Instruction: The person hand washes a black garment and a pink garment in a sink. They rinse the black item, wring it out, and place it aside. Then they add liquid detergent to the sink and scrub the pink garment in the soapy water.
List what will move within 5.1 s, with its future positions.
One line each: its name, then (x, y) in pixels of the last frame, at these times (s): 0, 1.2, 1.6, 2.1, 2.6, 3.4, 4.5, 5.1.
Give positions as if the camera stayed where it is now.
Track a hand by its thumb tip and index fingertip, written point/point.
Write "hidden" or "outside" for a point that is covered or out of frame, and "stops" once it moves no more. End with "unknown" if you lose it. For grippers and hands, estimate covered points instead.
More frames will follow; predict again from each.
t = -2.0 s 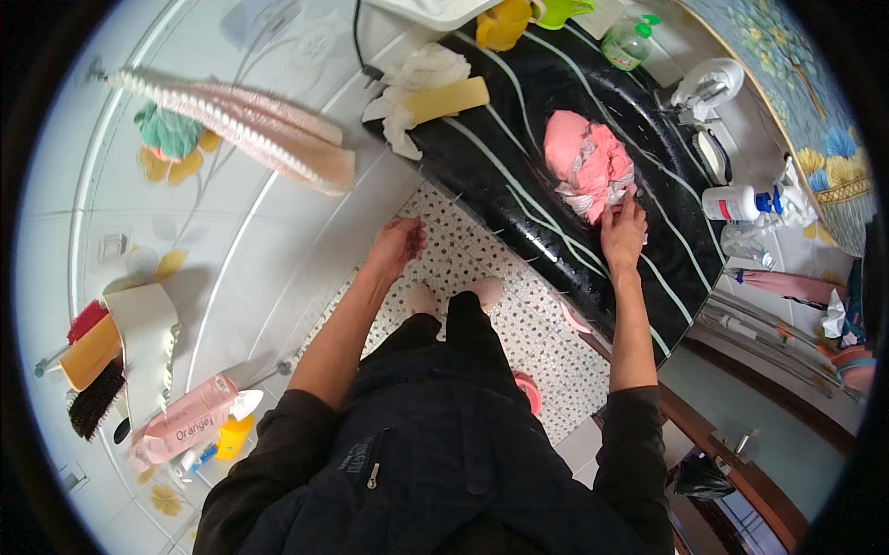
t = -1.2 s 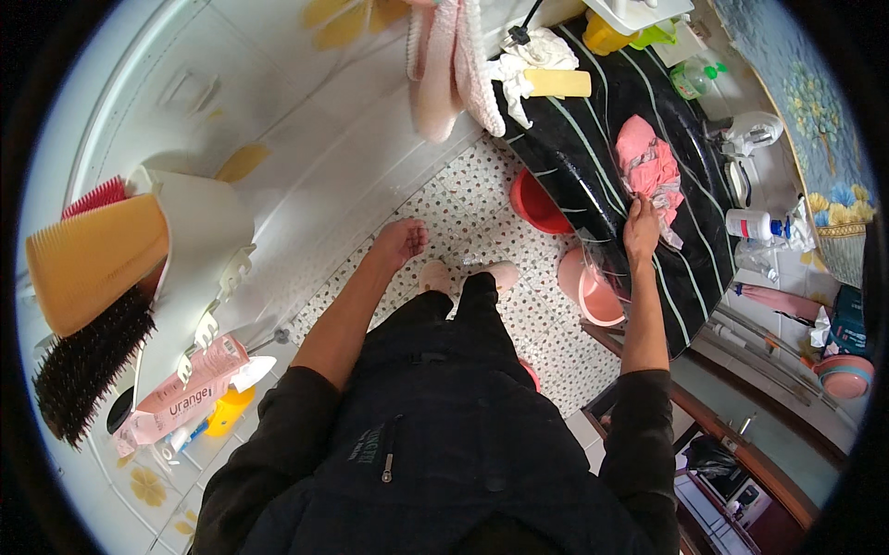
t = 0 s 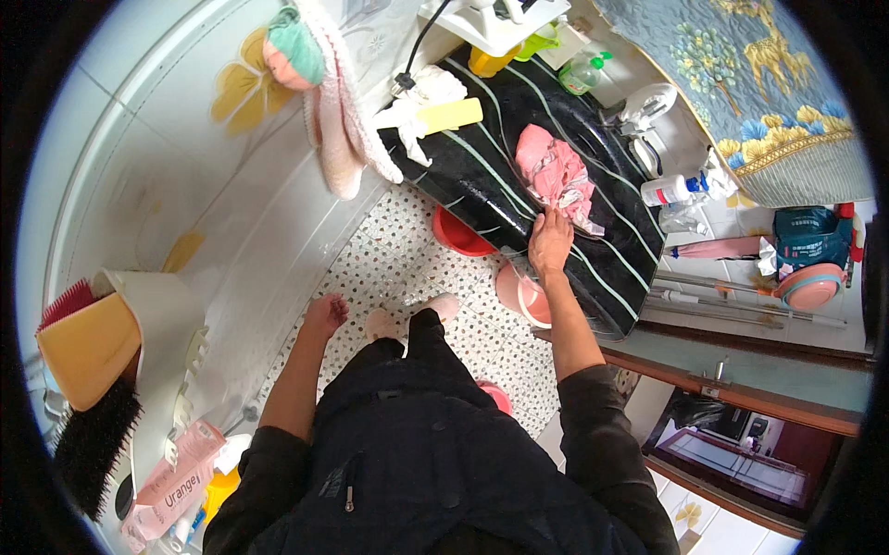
left hand: (338, 293)/(339, 297) (358, 284)/(362, 287) (367, 278)/(372, 281) (361, 282)/(365, 285) (357, 292)/(361, 295) (336, 351)/(338, 353) (339, 341)/(343, 344) (340, 345)/(343, 348)
right hand: (540, 216)/(549, 207) (532, 228)/(544, 213) (529, 226)/(543, 211) (528, 227)/(542, 210) (507, 241)/(515, 223) (414, 266)/(419, 257) (424, 201)/(427, 195) (443, 176)/(456, 177)

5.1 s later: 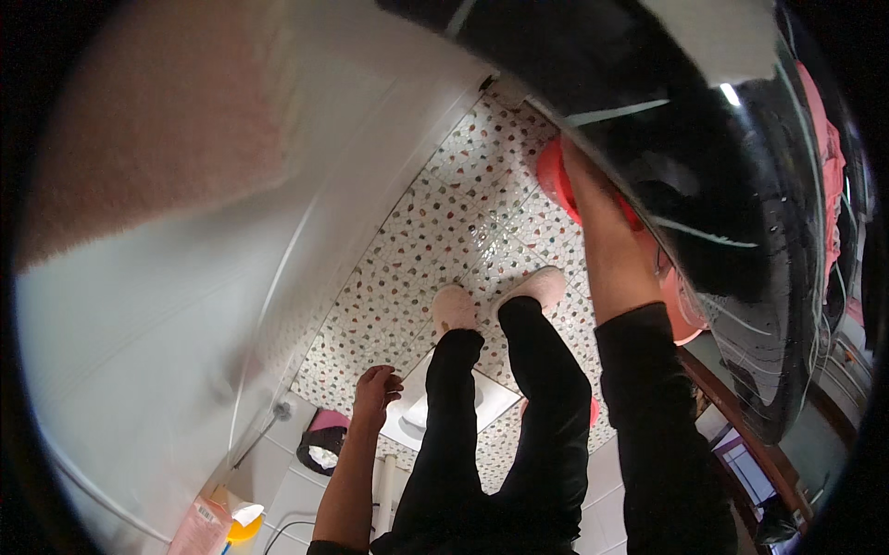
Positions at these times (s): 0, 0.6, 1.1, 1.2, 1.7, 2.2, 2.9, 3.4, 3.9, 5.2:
cream laundry detergent bottle: hidden hidden (471, 204) (482, 226) (575, 425) (753, 537) hidden hidden (818, 476) hidden
white detergent bottle cap: hidden hidden hidden hidden (506, 331) (802, 472) hidden hidden (836, 393) (854, 386)
left hand: (387, 368)/(393, 369) (400, 339)/(404, 342) (427, 308)/(431, 312) (426, 311)/(429, 312) (519, 375)/(508, 303) (800, 499)/(809, 436) unknown
right hand: (578, 100)/(597, 105) (536, 157)/(551, 153) (531, 200)/(535, 191) (513, 220)/(518, 205) (584, 430)/(596, 379) (769, 530)/(788, 481) unknown

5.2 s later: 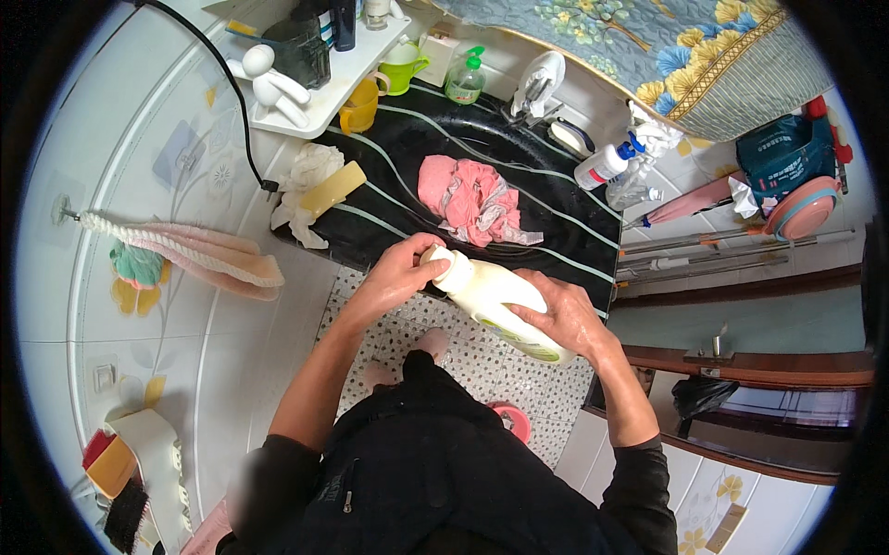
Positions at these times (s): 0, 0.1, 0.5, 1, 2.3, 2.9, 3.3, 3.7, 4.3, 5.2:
cream laundry detergent bottle: (500, 304) (498, 303) (525, 304) (579, 264) (585, 223) (586, 219) (584, 214) (583, 212) (583, 207) (583, 198)
white detergent bottle cap: (440, 264) (439, 261) (413, 245) (396, 287) (379, 299) (378, 302) stops
left hand: (444, 263)/(445, 250) (446, 254)/(436, 256) (401, 219)/(403, 249) (385, 264)/(391, 291) (367, 281)/(379, 302) (366, 284)/(376, 306) stops
right hand: (515, 311)/(520, 274) (514, 310)/(520, 273) (532, 299)/(539, 265) (573, 238)/(580, 214) (559, 190)/(562, 176) (555, 184)/(558, 172) (556, 179)/(557, 165) (551, 177)/(555, 167) (550, 173)/(556, 163) (546, 168)/(545, 149)

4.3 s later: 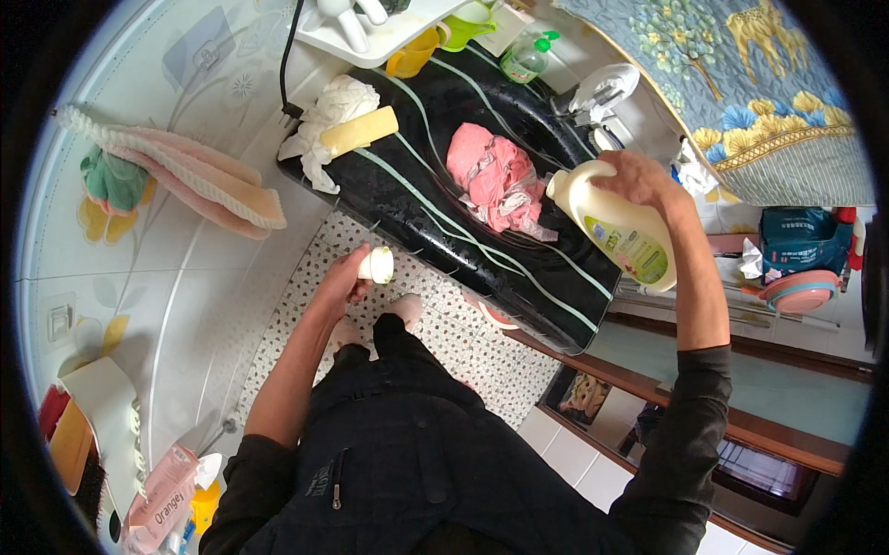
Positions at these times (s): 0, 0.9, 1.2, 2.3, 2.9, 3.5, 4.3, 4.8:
cream laundry detergent bottle: (617, 225) (617, 216) (617, 213) (616, 197) (625, 176) (621, 173) (620, 186) (615, 193)
right hand: (596, 183)/(601, 173) (592, 176)/(593, 155) (590, 175)/(590, 156) (588, 168)/(579, 147) (590, 162)/(580, 151) (585, 155)/(576, 149) (577, 170)/(566, 162) (577, 182)/(568, 171)

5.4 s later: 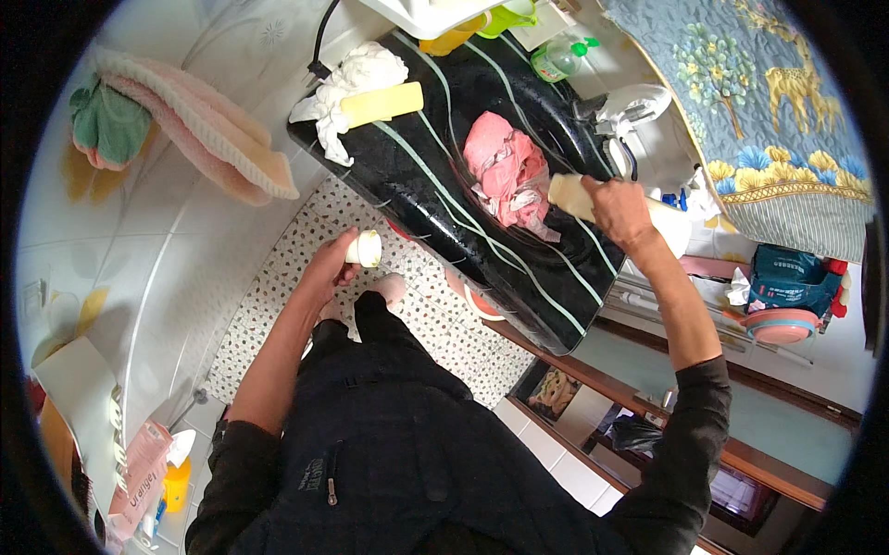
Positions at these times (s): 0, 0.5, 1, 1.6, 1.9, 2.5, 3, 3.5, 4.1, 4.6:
cream laundry detergent bottle: (625, 212) (633, 207) (633, 205) (627, 226) (602, 243) (582, 266) (575, 268) (548, 263) (394, 304) (359, 270)
white detergent bottle cap: (364, 248) (366, 250) (363, 249) (365, 251) (369, 238) (539, 171) (570, 180) (530, 175) (332, 266) (369, 215)
left hand: (355, 230)/(361, 254) (355, 229)/(362, 256) (352, 229)/(361, 254) (356, 230)/(363, 254) (361, 216)/(369, 241) (547, 140)/(537, 173) (574, 196)/(573, 180) (542, 188)/(532, 165) (333, 276)/(338, 258) (304, 326)/(300, 323)
right hand: (599, 201)/(589, 182) (603, 194)/(594, 179) (606, 187)/(601, 176) (605, 213)/(600, 191) (615, 226)/(622, 204) (616, 276)/(623, 256) (594, 281)/(605, 253) (571, 282)/(579, 250) (426, 317)/(420, 287) (357, 269)/(362, 262)

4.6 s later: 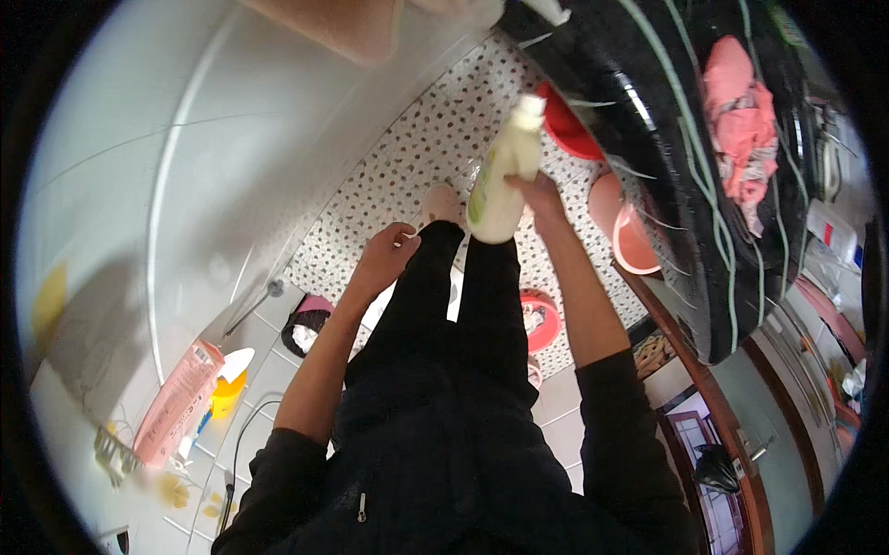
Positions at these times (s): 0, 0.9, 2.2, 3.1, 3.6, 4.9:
pink garment: (740, 128) (740, 128) (740, 128) (718, 124) (726, 130) (724, 120)
left hand: (416, 241)/(411, 234) (408, 257)/(407, 254) (739, 196)/(738, 160) (743, 97)/(729, 94) (743, 97)/(741, 102) (750, 89)/(738, 88)
right hand: (503, 177)/(508, 168) (534, 90)/(542, 81) (640, 293)/(627, 278) (747, 133)/(737, 126) (763, 119)/(747, 120) (741, 119)/(732, 114)

